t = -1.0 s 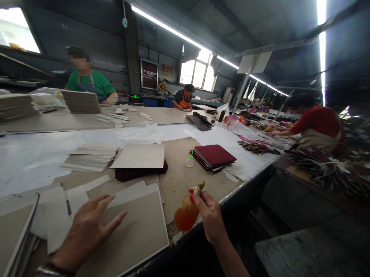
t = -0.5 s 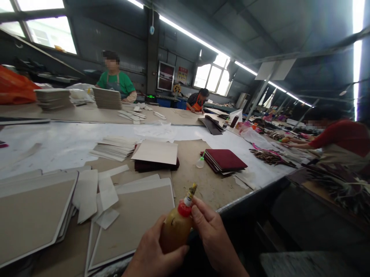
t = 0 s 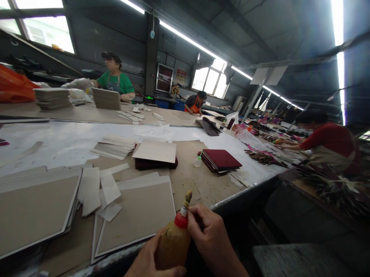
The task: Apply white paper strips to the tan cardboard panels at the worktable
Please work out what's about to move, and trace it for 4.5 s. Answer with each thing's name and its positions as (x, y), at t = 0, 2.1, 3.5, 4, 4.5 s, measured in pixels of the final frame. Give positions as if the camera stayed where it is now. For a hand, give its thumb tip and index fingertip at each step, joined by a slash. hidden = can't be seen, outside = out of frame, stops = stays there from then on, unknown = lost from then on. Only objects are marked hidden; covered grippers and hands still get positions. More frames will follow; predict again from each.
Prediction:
amber glue bottle with red cap: (174, 243) hidden (148, 254) (150, 250) (154, 241)
right hand: (189, 213)/(184, 222) (184, 222)/(178, 222) (190, 232)/(180, 220) (185, 226)/(178, 230) (185, 211)/(179, 214)

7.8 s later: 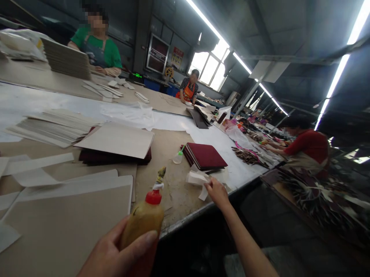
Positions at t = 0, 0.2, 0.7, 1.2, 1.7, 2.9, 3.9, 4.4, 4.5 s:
amber glue bottle with red cap: (143, 227) (173, 203) (196, 176) (197, 177) (199, 180) (157, 234) outside outside outside
white paper strip: (198, 179) (198, 191) (201, 180) (195, 197) (230, 196) (193, 194) outside outside outside
left hand: (159, 221)/(153, 212) (181, 194)/(178, 193) (201, 171)/(202, 175) (203, 175)/(200, 174) (206, 179)/(201, 176) (154, 251)/(159, 221) outside outside outside
right hand: (206, 184)/(208, 187) (206, 188)/(209, 190) (201, 191)/(198, 186) (202, 193)/(199, 194) (231, 201)/(225, 209) (217, 221)/(203, 196) outside outside (101, 270)/outside

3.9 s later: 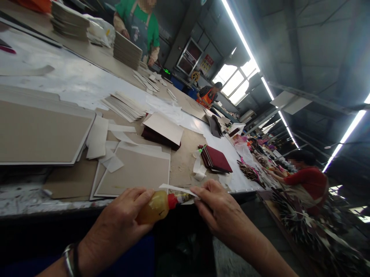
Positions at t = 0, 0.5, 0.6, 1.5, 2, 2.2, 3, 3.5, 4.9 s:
amber glue bottle with red cap: (156, 206) (152, 205) (153, 204) (160, 208) (164, 209) (163, 216) (158, 212) (157, 204) (163, 198)
white paper strip: (180, 190) (180, 189) (182, 180) (183, 201) (185, 195) (185, 189) (173, 196) (168, 182) (178, 172)
right hand: (199, 199)/(189, 195) (194, 191)/(188, 198) (199, 178)/(198, 188) (192, 202)/(189, 209) (194, 201)/(190, 199) (193, 198)/(190, 198) (187, 206)/(186, 209) (178, 188)/(176, 190) (189, 178)/(187, 178)

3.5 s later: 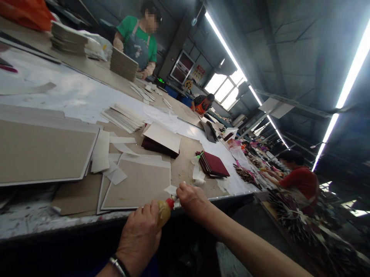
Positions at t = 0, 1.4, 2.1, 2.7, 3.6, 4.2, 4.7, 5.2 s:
amber glue bottle with red cap: (162, 212) (168, 207) (170, 208) (169, 213) (172, 209) (174, 209) (173, 210) (169, 209)
white paper strip: (171, 190) (181, 180) (184, 186) (183, 192) (192, 175) (195, 175) (196, 177) (190, 179)
left hand: (152, 223)/(157, 206) (159, 213)/(162, 198) (160, 214)/(166, 198) (157, 220)/(165, 203) (160, 215)/(168, 198) (167, 215)/(170, 199) (162, 216)/(170, 200) (160, 215)/(167, 199)
right hand: (182, 195)/(179, 197) (191, 185)/(189, 185) (198, 187)/(191, 185) (194, 196)/(191, 196) (199, 185)/(198, 187) (202, 186)/(201, 187) (201, 186)/(201, 188) (202, 186)/(197, 184)

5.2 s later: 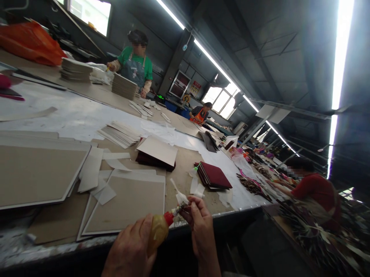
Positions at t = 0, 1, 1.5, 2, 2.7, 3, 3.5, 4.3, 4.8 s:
amber glue bottle with red cap: (157, 232) (161, 227) (161, 226) (161, 226) (158, 224) (162, 205) (164, 186) (162, 191) (163, 197)
small clear bottle with green nozzle: (193, 172) (193, 172) (193, 172) (193, 172) (193, 172) (193, 172) (193, 171) (191, 193) (199, 201)
white paper strip: (179, 194) (180, 192) (185, 189) (188, 189) (185, 187) (181, 178) (174, 168) (173, 173) (180, 180)
left hand: (147, 240)/(154, 219) (147, 236)/(156, 216) (149, 235)/(157, 215) (151, 235)/(156, 215) (148, 230)/(153, 212) (155, 211)/(157, 196) (156, 189)/(160, 179) (151, 197)/(159, 183) (151, 202)/(160, 192)
right hand: (191, 202)/(188, 199) (189, 202)/(184, 201) (189, 199)/(186, 200) (189, 199)/(189, 201) (187, 197)/(188, 200) (195, 185)/(191, 186) (192, 171)/(194, 172) (189, 197)/(188, 188) (198, 204)/(198, 193)

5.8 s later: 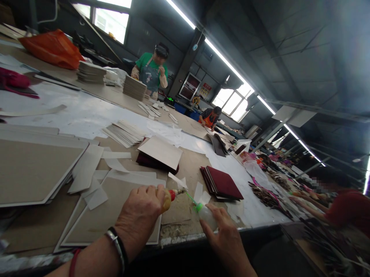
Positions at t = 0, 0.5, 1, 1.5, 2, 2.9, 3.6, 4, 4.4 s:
amber glue bottle with red cap: (164, 199) (186, 165) (185, 158) (190, 160) (198, 155) (200, 154) (195, 170) (188, 180) (186, 190)
small clear bottle with green nozzle: (206, 216) (200, 182) (193, 181) (196, 181) stops
white paper strip: (178, 182) (202, 157) (203, 155) (207, 158) (220, 156) (229, 154) (243, 172) (234, 195) (234, 204)
left hand: (150, 204)/(160, 192) (181, 162)/(187, 157) (182, 155)/(191, 152) (185, 156)/(195, 153) (192, 151)/(206, 149) (195, 151)/(212, 147) (184, 165)/(202, 159) (180, 176)/(196, 169) (177, 185)/(192, 179)
right hand: (205, 219)/(206, 205) (196, 184)/(201, 179) (193, 188)/(196, 179) (221, 166)/(209, 169) (234, 160)/(220, 163) (227, 168)/(235, 160) (236, 176)/(230, 181) (216, 197)/(212, 189) (216, 195)/(207, 199)

